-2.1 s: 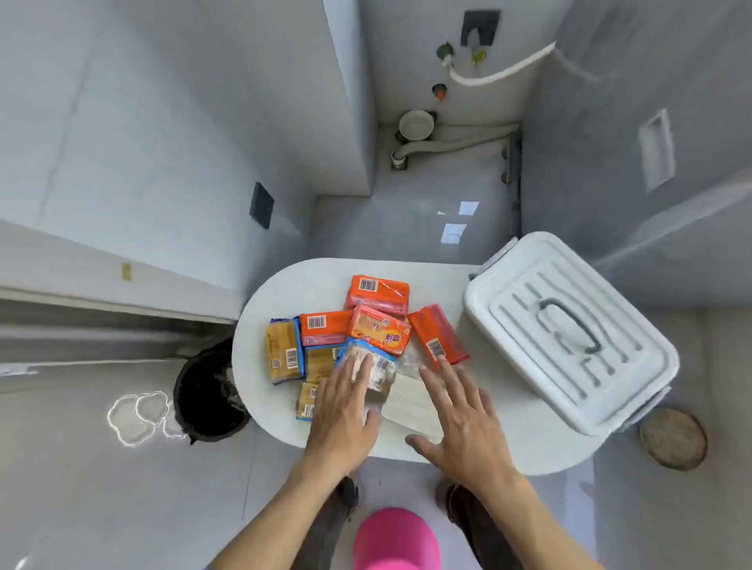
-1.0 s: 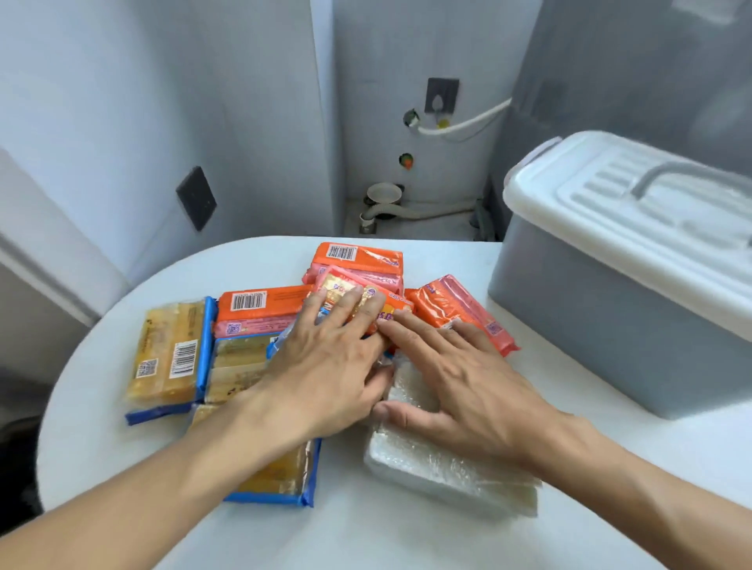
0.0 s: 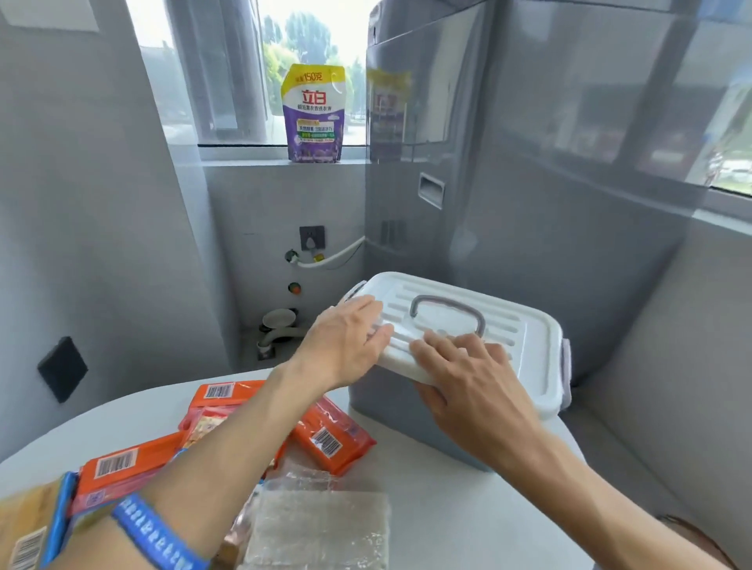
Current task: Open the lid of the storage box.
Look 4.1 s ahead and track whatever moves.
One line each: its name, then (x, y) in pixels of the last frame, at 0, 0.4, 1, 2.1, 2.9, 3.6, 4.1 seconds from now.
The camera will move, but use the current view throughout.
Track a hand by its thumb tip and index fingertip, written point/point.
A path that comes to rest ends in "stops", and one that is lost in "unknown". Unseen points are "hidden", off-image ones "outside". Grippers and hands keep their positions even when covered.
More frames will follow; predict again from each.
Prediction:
white box lid with handle: (452, 329) (452, 329) (452, 329) (452, 329) (448, 330) (461, 311) (545, 264)
blue storage box: (423, 405) (423, 405) (423, 405) (423, 405) (423, 405) (423, 405) (431, 366)
left hand: (384, 324)/(378, 315) (395, 323)/(385, 299) (403, 321)/(394, 306) (429, 346)/(435, 338) (430, 364)/(419, 351) (431, 367)/(374, 298) (440, 389)/(427, 377)
right hand: (422, 377)/(419, 350) (421, 378)/(415, 344) (425, 386)/(418, 346) (587, 415)/(588, 415) (448, 396)/(456, 366) (461, 339)/(477, 323) (556, 304)/(564, 304)

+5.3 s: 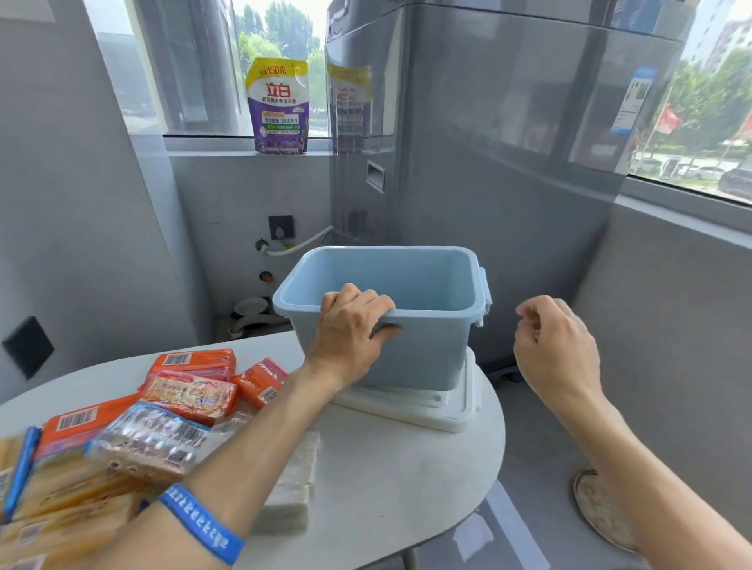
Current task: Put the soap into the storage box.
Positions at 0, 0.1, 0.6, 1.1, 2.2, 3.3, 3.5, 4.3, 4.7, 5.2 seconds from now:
blue storage box: (388, 317) (395, 327) stops
orange wrapped soap bar: (264, 382) (264, 382) (264, 382) (264, 382) (284, 296) (427, 327) (433, 334) stops
clear and blue wrapped soap bar: (153, 438) (153, 438) (153, 438) (153, 438) (116, 288) (359, 316) (352, 320) stops
orange wrapped soap bar: (188, 395) (188, 395) (188, 395) (188, 395) (188, 395) (188, 395) (188, 395) (188, 395) (166, 396) (227, 317)
yellow soap bar with blue trim: (71, 482) (71, 482) (71, 482) (71, 482) (71, 482) (71, 482) (71, 482) (71, 482) (98, 463) (65, 350)
left hand: (397, 327)/(384, 318) (405, 338)/(393, 329) (343, 344)/(337, 298) (248, 372)/(249, 336) (132, 272)/(150, 276) (345, 317)/(360, 304) (368, 324)/(363, 321) (126, 441)/(138, 406) (115, 483)/(130, 427) (75, 317)/(123, 330)
right hand: (535, 322)/(522, 314) (522, 321)/(507, 312) (460, 347)/(470, 353) (300, 403)/(309, 379) (297, 295)/(281, 301) (431, 330)/(430, 323) (431, 345)/(419, 343) (182, 397)/(188, 377) (178, 410)/(179, 383) (215, 315)/(208, 311)

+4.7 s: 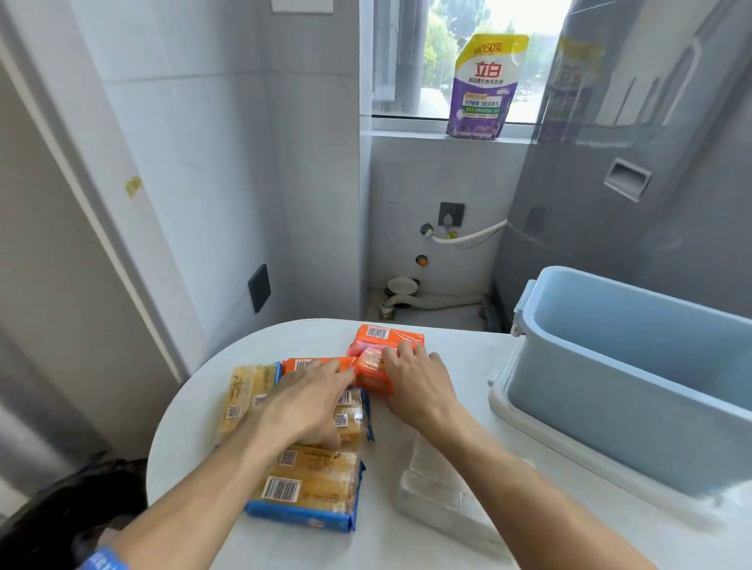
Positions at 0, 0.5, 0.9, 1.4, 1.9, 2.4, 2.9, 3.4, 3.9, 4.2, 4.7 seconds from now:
orange wrapped soap bar: (378, 371) (493, 324) outside (666, 357) (650, 385) (637, 380) (642, 372) hidden hidden hidden hidden
yellow soap bar with blue trim: (335, 417) (349, 320) (589, 287) (625, 300) (623, 352) (578, 346) (564, 338) stops
orange wrapped soap bar: (317, 367) (317, 367) (317, 367) (317, 367) (317, 367) (317, 367) (317, 367) (328, 378) (300, 299) (399, 299) (625, 327)
yellow soap bar with blue trim: (308, 485) (308, 485) (308, 485) (308, 485) (308, 485) (308, 485) (308, 485) (308, 485) (352, 406) (497, 346) (709, 359)
left hand: (341, 439)/(351, 390) (353, 292)/(377, 309) (571, 245)/(595, 271) (635, 305)/(631, 299) (635, 361)/(608, 353) (581, 341)/(571, 317) (522, 301)/(539, 292) (330, 402)/(329, 360) (284, 281)/(312, 296) (419, 283)/(435, 296) (645, 322)/(622, 311)
right hand: (386, 387)/(387, 361) (479, 322)/(456, 311) outside/(680, 259) (620, 331)/(650, 330) (624, 370)/(634, 376) (614, 363)/(602, 359) (618, 313)/(603, 310) (365, 411)/(358, 386) (336, 403)/(325, 409) (512, 325)/(471, 328) (698, 333)/(709, 313)

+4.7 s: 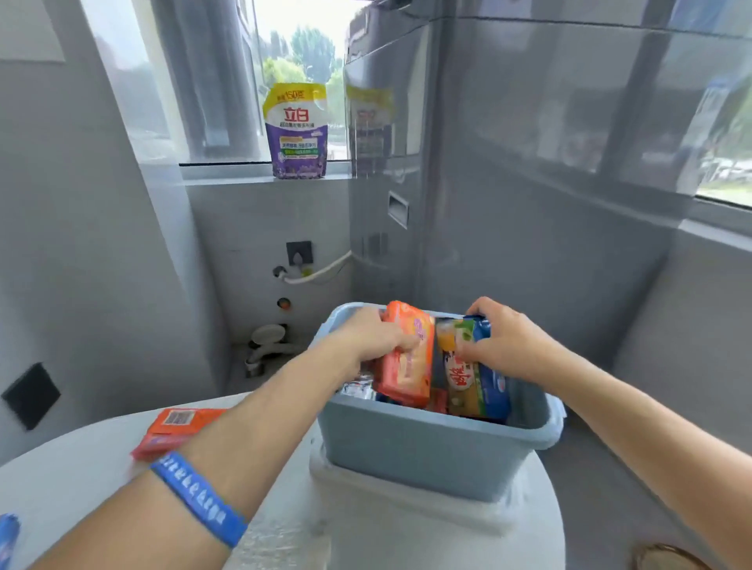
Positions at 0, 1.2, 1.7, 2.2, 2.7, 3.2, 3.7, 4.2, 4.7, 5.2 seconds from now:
orange wrapped soap bar: (405, 353) hidden (406, 392) (406, 392) (406, 392) (406, 392) (406, 392) (406, 392) (406, 392) hidden
yellow soap bar with blue trim: (472, 367) hidden (473, 394) (473, 394) (473, 394) hidden hidden hidden hidden hidden
yellow soap bar with blue trim: (7, 538) (7, 538) outside (65, 435) (339, 318) (367, 360) (150, 453) stops
orange wrapped soap bar: (179, 431) (179, 431) (172, 436) (167, 387) (439, 342) (482, 378) (289, 429) stops
white soap pack in clear wrap: (280, 548) (280, 548) (280, 548) (280, 548) (280, 548) (280, 548) (280, 548) outside (419, 384) (379, 391)
left hand: (417, 345)/(404, 336) (188, 399)/(200, 378) (8, 557)/outside (50, 422)/(97, 415) (350, 292)/(338, 296) (380, 338)/(372, 319) (368, 405)/(324, 410) (332, 432)/(287, 436) (329, 426)/(305, 429) (330, 427)/(304, 435)
right hand: (456, 346)/(465, 324) (327, 367)/(320, 372) (186, 467)/(198, 419) (187, 377)/(153, 404) (424, 323)/(438, 312) (462, 353)/(468, 337) (451, 368)/(447, 374) outside/(244, 554) (402, 389)/(426, 354) (368, 374)/(405, 380)

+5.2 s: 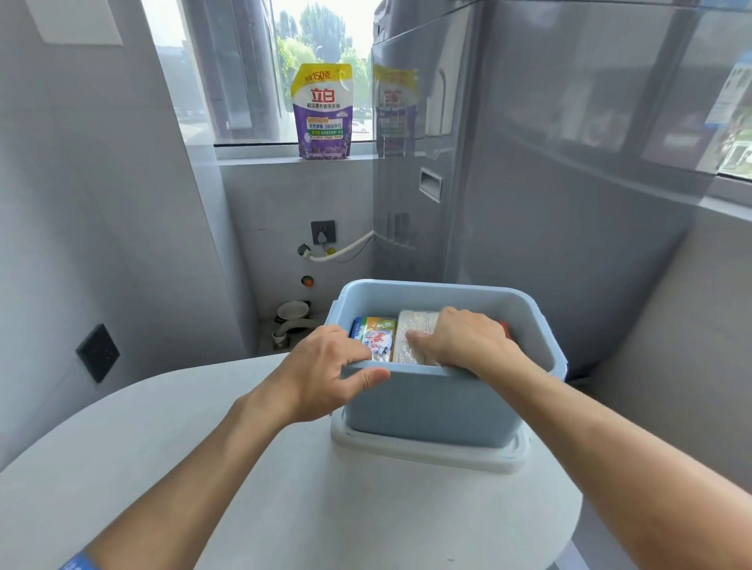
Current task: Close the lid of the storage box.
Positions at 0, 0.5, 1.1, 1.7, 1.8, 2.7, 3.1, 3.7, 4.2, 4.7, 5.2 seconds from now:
white box lid with handle: (429, 449) (429, 449) (429, 449) (429, 449) (429, 449) (470, 415) (467, 409) (508, 385) (359, 343) (303, 368) (309, 361)
blue storage box: (441, 367) (437, 367) (399, 343) (316, 398) (305, 397) (297, 390) (287, 386) (305, 394) (293, 450) stops
white soap pack in clear wrap: (425, 337) (291, 376) (291, 376) (291, 376) (291, 376) (291, 376) (291, 376) (291, 376) (291, 376) hidden hidden
left hand: (384, 367)/(357, 377) (350, 354)/(340, 329) (281, 350)/(282, 322) (261, 390)/(243, 357) (342, 411)/(325, 387) (376, 402)/(350, 389) (368, 391)/(339, 383) (383, 399)/(359, 386) (211, 329)/(218, 317) (196, 376)/(203, 368) (203, 386)/(213, 393)
right hand: (409, 329)/(441, 336) (528, 340)/(540, 323) (503, 325)/(500, 306) (423, 322)/(404, 339) (436, 337)/(420, 354) (449, 462)/(455, 418) (443, 455)/(442, 404) (478, 379)/(499, 345) (361, 394)/(357, 325) (305, 403)/(293, 391) (396, 344)/(417, 349)

